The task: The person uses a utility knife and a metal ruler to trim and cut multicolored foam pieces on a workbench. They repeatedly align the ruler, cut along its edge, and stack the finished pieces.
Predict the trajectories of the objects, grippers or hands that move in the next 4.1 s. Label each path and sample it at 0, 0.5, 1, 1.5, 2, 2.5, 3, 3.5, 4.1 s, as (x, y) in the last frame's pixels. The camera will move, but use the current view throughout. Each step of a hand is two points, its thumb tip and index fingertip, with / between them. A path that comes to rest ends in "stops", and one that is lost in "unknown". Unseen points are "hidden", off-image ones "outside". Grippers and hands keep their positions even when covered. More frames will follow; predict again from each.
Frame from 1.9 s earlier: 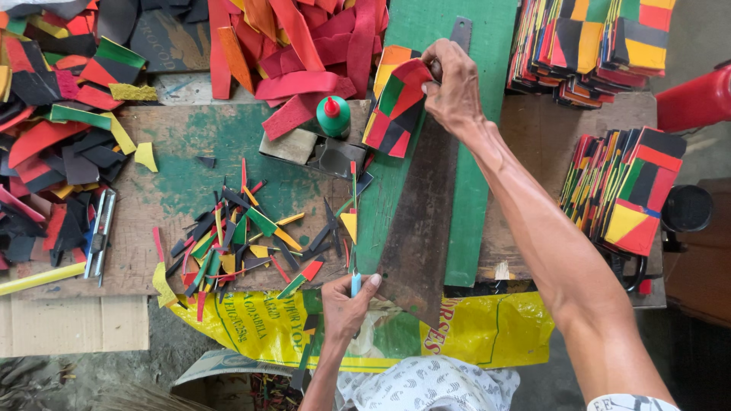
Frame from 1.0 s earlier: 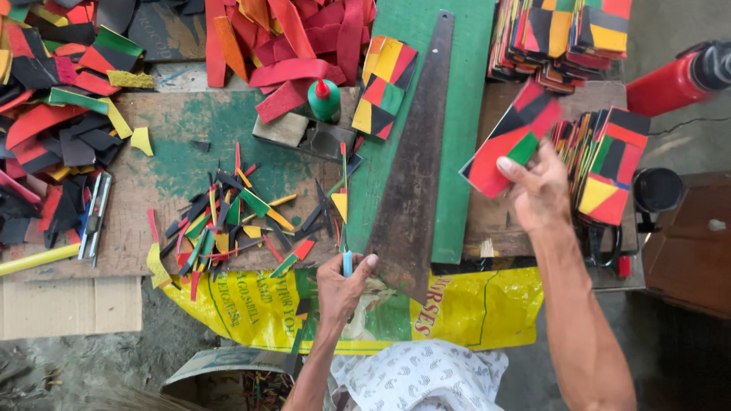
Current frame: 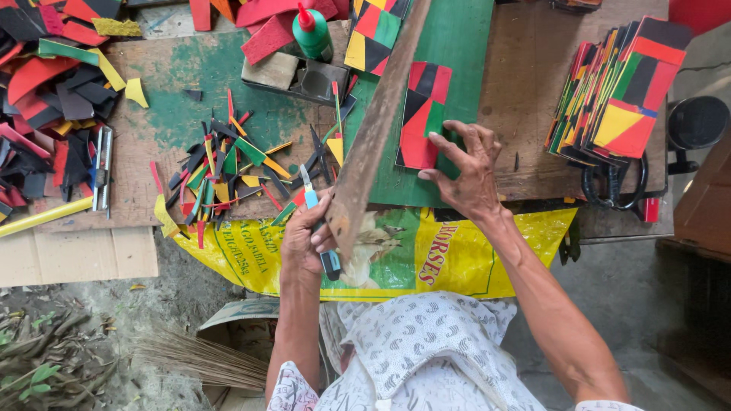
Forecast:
multicolored foam rectangle, mostly red with black and green patches: (424, 115) (421, 111) (405, 106) stops
dark tapered metal saw blade used as a ruler: (375, 123) (373, 120) (431, 135) (429, 134) (430, 135) (430, 134) (430, 135) (429, 130) (427, 128)
utility knife with light blue handle: (315, 211) (318, 211) (372, 234) (376, 228) (377, 226) (378, 225) (379, 225) (377, 223) (357, 191)
left hand: (321, 199)/(338, 189) (326, 200)/(339, 193) (389, 225)/(393, 218) (394, 219)/(397, 216) (394, 218)/(397, 222) (396, 216)/(400, 223) (397, 216)/(400, 223) (396, 213)/(398, 220) (360, 187)/(361, 170)
right hand: (420, 178)/(430, 138) (416, 176)/(432, 131) (436, 105)/(452, 70) (417, 105)/(429, 76) (419, 105)/(428, 75) (420, 105)/(428, 74) (423, 106)/(429, 73) (410, 143)/(428, 70) (407, 155)/(419, 76)

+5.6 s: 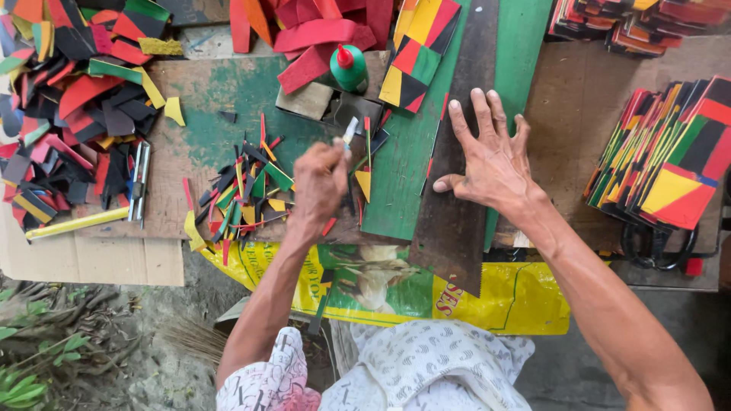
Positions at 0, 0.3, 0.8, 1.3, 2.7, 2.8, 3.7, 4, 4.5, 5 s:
utility knife with light blue handle: (345, 154) (349, 154) (332, 149) (333, 154) (437, 120) (438, 119) (438, 132) (430, 163) (429, 175) (415, 230)
left hand: (343, 152)/(343, 146) (345, 151)/(346, 152) (345, 149)/(343, 146) (339, 141)/(348, 162) (441, 120)/(439, 116) (441, 120)/(439, 116) (441, 133)/(435, 143) (433, 171)/(430, 176) (431, 184)/(429, 185) (417, 239)/(417, 231)

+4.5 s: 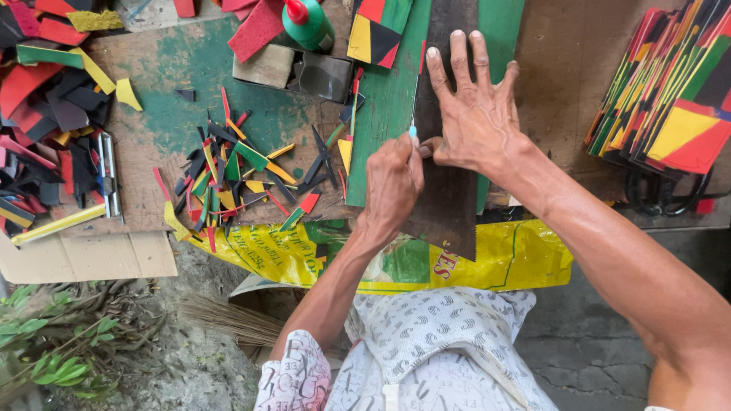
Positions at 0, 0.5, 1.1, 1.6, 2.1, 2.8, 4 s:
utility knife with light blue handle: (412, 135) (402, 198) (418, 71) (421, 69) (415, 100) (414, 125) (402, 143)
left hand: (415, 146)/(413, 147) (404, 208)/(404, 199) (419, 72)/(419, 72) (424, 77)/(419, 86) (418, 113)/(416, 116) (416, 139)/(415, 143) (401, 152)/(402, 146)
right hand: (429, 154)/(435, 51) (424, 155)/(435, 49) (432, 147)/(434, 48) (433, 147)/(433, 50) (437, 142)/(434, 48) (430, 150)/(435, 45) (427, 153)/(434, 52)

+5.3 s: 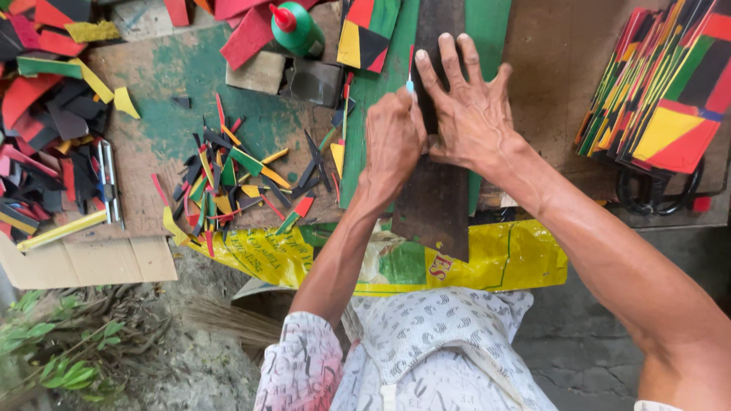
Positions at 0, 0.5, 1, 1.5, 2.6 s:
utility knife with light blue handle: (410, 90) (405, 128) (397, 183) (399, 190) (402, 124)
left hand: (413, 106)/(410, 107) (406, 145)/(406, 142) (397, 198)/(398, 190) (398, 205)/(397, 192) (405, 131)/(402, 141)
right hand: (431, 145)/(423, 57) (419, 151)/(408, 64) (417, 155)/(408, 67) (418, 154)/(410, 66) (419, 151)/(417, 56)

